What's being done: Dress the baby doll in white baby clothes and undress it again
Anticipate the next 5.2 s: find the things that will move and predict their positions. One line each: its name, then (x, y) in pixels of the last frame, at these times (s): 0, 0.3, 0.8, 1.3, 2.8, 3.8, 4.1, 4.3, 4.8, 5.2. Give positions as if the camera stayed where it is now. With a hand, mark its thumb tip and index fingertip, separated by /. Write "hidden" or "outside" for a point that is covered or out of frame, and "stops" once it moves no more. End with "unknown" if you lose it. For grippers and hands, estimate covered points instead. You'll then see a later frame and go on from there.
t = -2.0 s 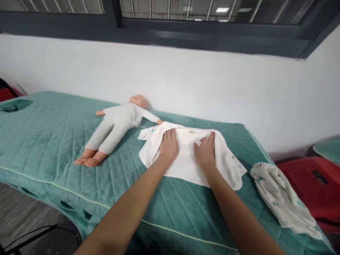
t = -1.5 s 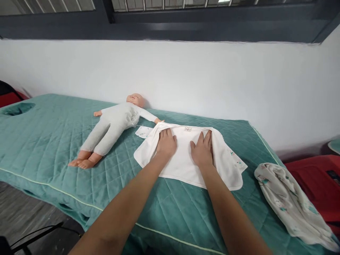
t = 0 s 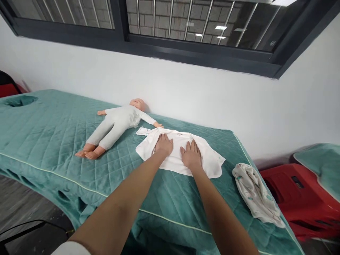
left hand: (171, 139)/(166, 134) (172, 151)/(169, 143) (154, 178)/(157, 169) (158, 166)/(158, 168) (138, 133)/(138, 129) (139, 133)/(141, 131) (141, 133)/(143, 133) (141, 134)/(143, 133) (142, 133)/(145, 132) (116, 122)/(119, 121)
right hand: (182, 147)/(189, 142) (181, 159)/(187, 151) (188, 205)/(192, 185) (175, 136)/(173, 134) (187, 133)/(185, 132) (222, 145)/(223, 146) (184, 142)/(188, 137) (171, 142)/(177, 138) (172, 139)/(180, 135) (159, 134)/(163, 129)

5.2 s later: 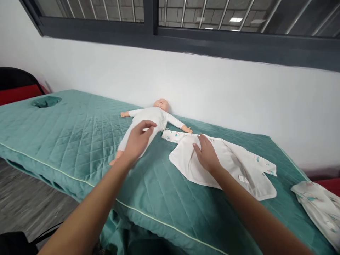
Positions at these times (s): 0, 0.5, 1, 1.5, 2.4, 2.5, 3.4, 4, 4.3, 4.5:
baby doll: (149, 119) (149, 123) (182, 120) (223, 149) (225, 155) stops
white printed baby shirt: (219, 163) (219, 163) (219, 163) (219, 163) (201, 167) (201, 167) (200, 166) (201, 164) stops
left hand: (152, 129)/(156, 128) (136, 121)/(136, 122) (172, 117)/(180, 121) (223, 150)/(223, 153) (191, 140)/(190, 142) (190, 139)/(189, 141) (191, 142)/(191, 141) (184, 136)/(186, 135) (184, 133)/(184, 135) (184, 132)/(185, 136)
right hand: (195, 143)/(197, 135) (166, 107)/(173, 107) (187, 96)/(196, 95) (229, 126)/(240, 122) (196, 137)/(196, 132) (195, 136)/(196, 132) (198, 135)/(199, 135) (197, 137)/(200, 136) stops

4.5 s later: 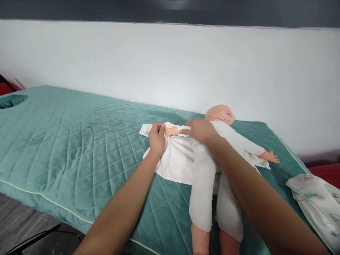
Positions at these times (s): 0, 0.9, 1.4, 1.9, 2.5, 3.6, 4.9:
baby doll: (214, 149) (212, 148) (214, 149) (208, 146) hidden (203, 147) (198, 152)
white printed baby shirt: (185, 159) (185, 157) (181, 155) (203, 160) (204, 156) (196, 146) (215, 168)
left hand: (164, 125)/(164, 129) (166, 130)/(165, 128) (169, 137)/(167, 139) (192, 127)/(188, 132) (199, 121)/(195, 126) (209, 171)/(204, 166) (233, 139)/(236, 136)
right hand: (179, 129)/(185, 129) (184, 127)/(187, 125) (242, 140)/(243, 134) (236, 141)/(233, 133) unknown

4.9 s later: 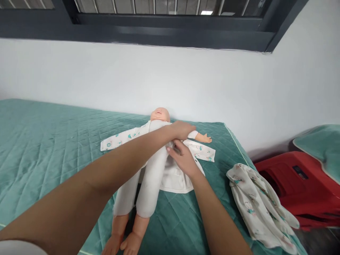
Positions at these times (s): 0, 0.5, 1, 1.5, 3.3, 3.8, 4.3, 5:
white printed baby shirt: (173, 166) (174, 165) (177, 162) (178, 155) (173, 150) (159, 150) (157, 147) (147, 146)
right hand: (168, 147)/(166, 142) (184, 147)/(186, 145) (193, 141)/(195, 140) (211, 133)/(216, 142) (177, 148)/(177, 132) (172, 153)/(167, 142) (180, 150)/(177, 144) (165, 151)/(165, 136)

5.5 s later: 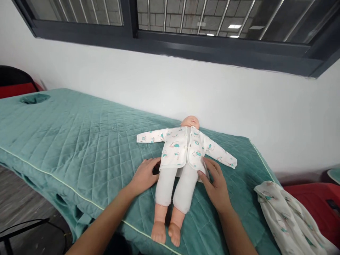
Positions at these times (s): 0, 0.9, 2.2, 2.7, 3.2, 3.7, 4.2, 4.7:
baby doll: (182, 157) (182, 157) (182, 157) (183, 158) (188, 146) (189, 149) stops
white printed baby shirt: (184, 148) (187, 150) (186, 152) (185, 152) (189, 141) stops
left hand: (160, 171)/(164, 161) (161, 170)/(161, 173) (158, 159)/(160, 161) (169, 143)/(174, 145) (177, 130)/(182, 131) (179, 130)/(184, 132) (151, 123)/(157, 123) (149, 123)/(150, 121)
right hand: (200, 172)/(201, 157) (205, 177)/(207, 163) (223, 174)/(219, 166) (209, 152)/(205, 148) (215, 141)/(211, 137) (216, 145)/(213, 140) (224, 148)/(226, 144) (234, 151)/(237, 147)

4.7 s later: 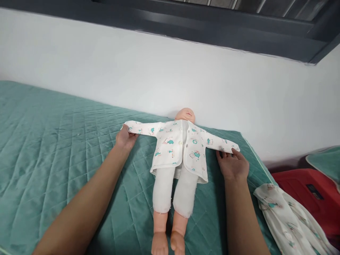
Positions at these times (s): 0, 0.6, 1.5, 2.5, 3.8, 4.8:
white printed baby shirt: (181, 146) (175, 149) (180, 160) (181, 160) hidden hidden
white printed baby pants: (286, 221) (286, 221) (286, 221) (286, 221) (192, 157) (165, 172)
left hand: (128, 124)/(130, 122) (157, 142)/(158, 137) unknown
right hand: (230, 150)/(233, 146) (186, 159)/(190, 144) (216, 177)/(222, 172) (207, 183)/(210, 173) unknown

